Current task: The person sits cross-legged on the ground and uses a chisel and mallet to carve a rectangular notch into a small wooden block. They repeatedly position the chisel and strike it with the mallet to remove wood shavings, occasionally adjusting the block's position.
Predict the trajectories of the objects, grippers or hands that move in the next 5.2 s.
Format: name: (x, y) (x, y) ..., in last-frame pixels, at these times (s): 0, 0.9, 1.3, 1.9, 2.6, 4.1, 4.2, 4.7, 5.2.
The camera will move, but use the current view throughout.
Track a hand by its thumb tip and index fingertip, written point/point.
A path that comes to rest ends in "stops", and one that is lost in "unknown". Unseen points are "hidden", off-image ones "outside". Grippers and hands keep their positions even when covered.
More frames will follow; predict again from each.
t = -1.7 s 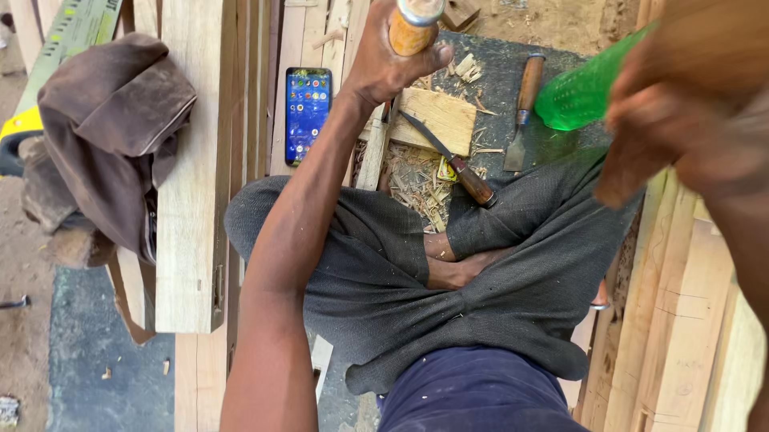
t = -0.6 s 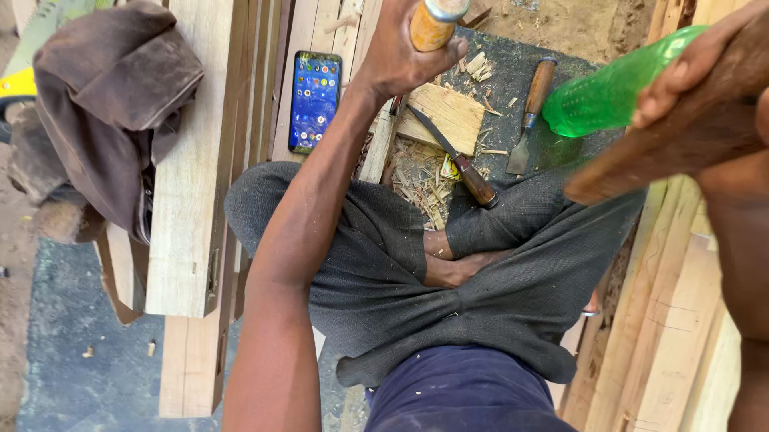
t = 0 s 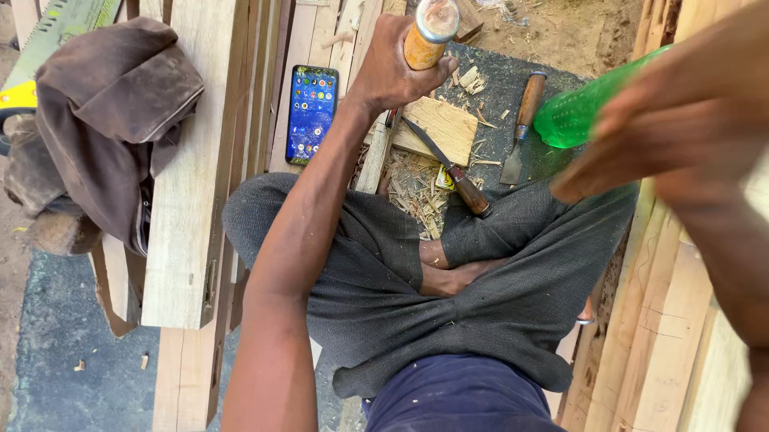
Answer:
wooden mallet: (685, 96) (708, 136) (717, 166) (690, 153) (694, 174) (445, 267) (443, 255) (435, 244) (437, 264)
wide orange-bladed chisel: (423, 48) (435, 60) (442, 94) (489, 50) (462, 37) (494, 46) (496, 43) (463, 39) outside
left hand: (457, 62)/(448, 46) (451, 104)/(433, 56) (455, 97)/(451, 69) (490, 75)/(482, 63) (446, 63)/(423, 54) (455, 94)/(437, 93) (451, 122)/(432, 82) (418, 144)/(404, 116) (450, 94)/(423, 95)
right hand: (608, 144)/(608, 114) outside/(720, 113) outside/(734, 108) outside/(730, 116) (764, 144)/(740, 124) (455, 286)/(465, 268) (456, 278)/(468, 257) (457, 274)/(462, 236) (456, 276)/(460, 246)

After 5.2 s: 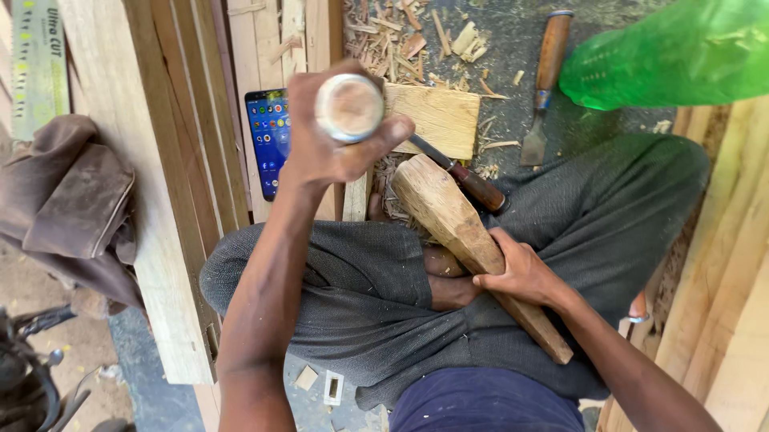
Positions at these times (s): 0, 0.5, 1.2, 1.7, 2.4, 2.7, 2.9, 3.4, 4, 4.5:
wooden mallet: (469, 240) (462, 245) (450, 236) (474, 247) (474, 247) (474, 247) (474, 247) (474, 247) (467, 231) (467, 232)
wide orange-bladed chisel: (348, 120) (266, 115) (275, 188) (432, 131) (495, 89) (506, 115) stops
narrow dark-handled chisel: (454, 168) (454, 168) (454, 168) (454, 168) (454, 168) (461, 175) (471, 171) (394, 192) (324, 128) (318, 131)
left hand: (399, 125)/(373, 120) (280, 127)/(267, 98) (263, 159)/(284, 118) (386, 46)/(346, 18) (342, 28)/(343, 30) (355, 35)/(355, 40) (387, 76)/(398, 58) (450, 130)/(441, 62) (356, 26)/(349, 54) (341, 21)/(338, 61)
right hand: (476, 279)/(483, 236) (474, 282)/(478, 237) (461, 260)/(476, 209) (466, 135)/(466, 106) (506, 105)/(515, 91) (466, 175)/(476, 151) (474, 169)/(479, 143) (465, 154)/(462, 144) (481, 274)/(499, 239) (479, 273)/(499, 244)

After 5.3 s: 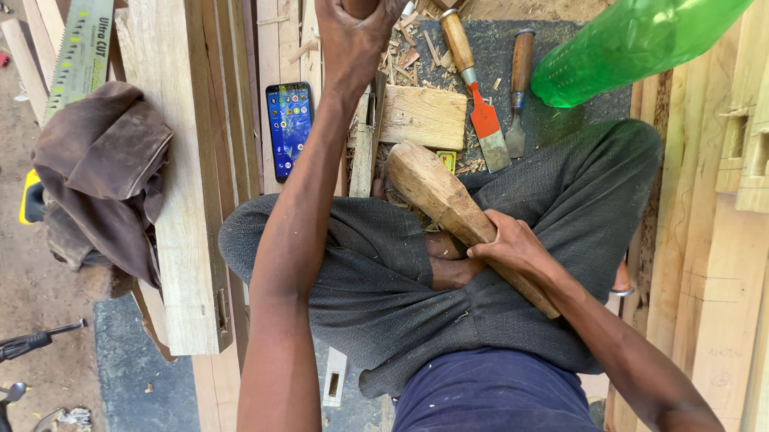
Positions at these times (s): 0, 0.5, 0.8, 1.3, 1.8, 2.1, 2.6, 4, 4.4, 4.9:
wooden mallet: (463, 218) (689, 128) (503, 77) (700, 78) (656, 53) (461, 69) (459, 63) (493, 191) (454, 218) (454, 218)
narrow dark-handled chisel: (361, 14) (404, 49) (401, 60) (413, 49) (355, 46) (375, 53) (365, 45) (318, 44) (317, 37) (320, 52)
left hand: outside (448, 49)/(435, 34) (445, 64)/(437, 41) (449, 55)/(441, 39) (397, 37)/(391, 44) (419, 56)/(413, 40) (409, 45)/(406, 23) outside (359, 14)/(348, 20) (368, 42)/(349, 46)
right hand: (472, 253)/(480, 226) (624, 172)/(638, 135) (525, 167)/(552, 127) (588, 129)/(609, 82) (560, 124)/(586, 59) (483, 153)/(509, 101) (475, 132)/(498, 82) (498, 229)/(494, 212) (471, 238)/(463, 237) (470, 236)/(463, 236)

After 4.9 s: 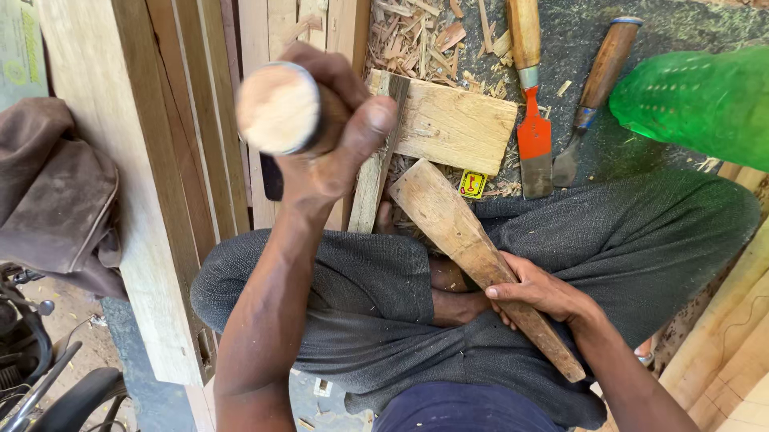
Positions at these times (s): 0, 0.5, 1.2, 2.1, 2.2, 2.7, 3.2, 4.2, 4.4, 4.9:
wooden mallet: (475, 254) (473, 255) outside outside (538, 258) outside (719, 354) outside outside hidden
narrow dark-handled chisel: (315, 122) (343, 130) (401, 123) (409, 133) (398, 134) (406, 150) (406, 57) (402, 129) (389, 127) (396, 82)
left hand: (394, 119)/(364, 105) (423, 138)/(391, 100) (459, 168)/(449, 97) (461, 151)/(447, 132) (460, 140)/(442, 106) (458, 168)/(443, 146) (463, 75)/(447, 53) (444, 141)/(431, 125) (433, 132)/(420, 125) (433, 100)/(413, 58)
right hand: (487, 293)/(480, 271) (488, 297)/(479, 273) outside outside/(682, 340) (545, 364)/(602, 292) outside/(724, 388) (602, 392)/(669, 327) (563, 366)/(654, 291) (527, 275)/(582, 194) outside

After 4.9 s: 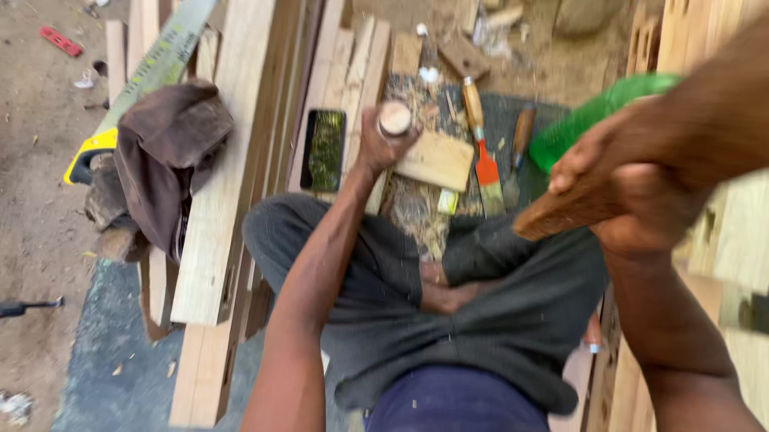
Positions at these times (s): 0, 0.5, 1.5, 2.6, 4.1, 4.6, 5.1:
wooden mallet: (673, 138) (496, 199) (449, 236) (445, 242) (529, 112) (456, 127) (466, 149)
narrow dark-handled chisel: (393, 125) (393, 126) (369, 72) (340, 91) (389, 113) (382, 119) (392, 144)
left hand: (416, 134)/(403, 113) (418, 122)/(413, 122) (386, 75)/(368, 54) (365, 90)/(358, 83) (416, 115)/(406, 106) (420, 121)/(409, 114) (423, 130)/(412, 112)
right hand: (630, 178)/(616, 145) (489, 248)/(497, 226) (464, 255)/(453, 258) (467, 259)/(457, 266) (516, 192)/(536, 143) (482, 208)/(502, 163) (488, 232)/(511, 180)

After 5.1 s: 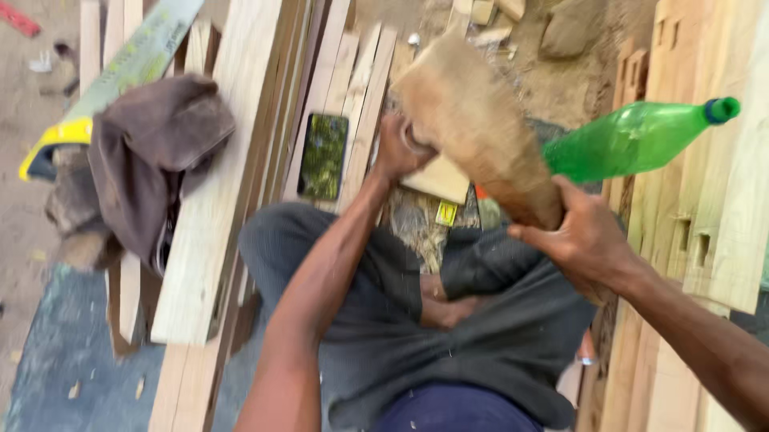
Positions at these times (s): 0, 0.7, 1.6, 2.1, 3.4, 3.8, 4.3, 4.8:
wooden mallet: (493, 144) (484, 247) (449, 258) stops
narrow dark-handled chisel: (413, 136) (431, 81) (386, 139) (386, 116) (374, 75) (405, 69) (377, 76) (373, 78)
left hand: (448, 122)/(437, 103) (458, 82)/(445, 79) (417, 131)/(409, 132) (412, 54)/(393, 76) (397, 53)/(357, 33) (437, 68)/(421, 78) (390, 32)/(376, 31) (395, 47)/(387, 56)
right hand: (512, 232)/(537, 178) (481, 271)/(477, 264) (456, 277)/(450, 278) (457, 277)/(451, 277) (455, 274)/(446, 272) (452, 274)/(444, 273) (456, 273)/(451, 273) (455, 275)/(451, 276)

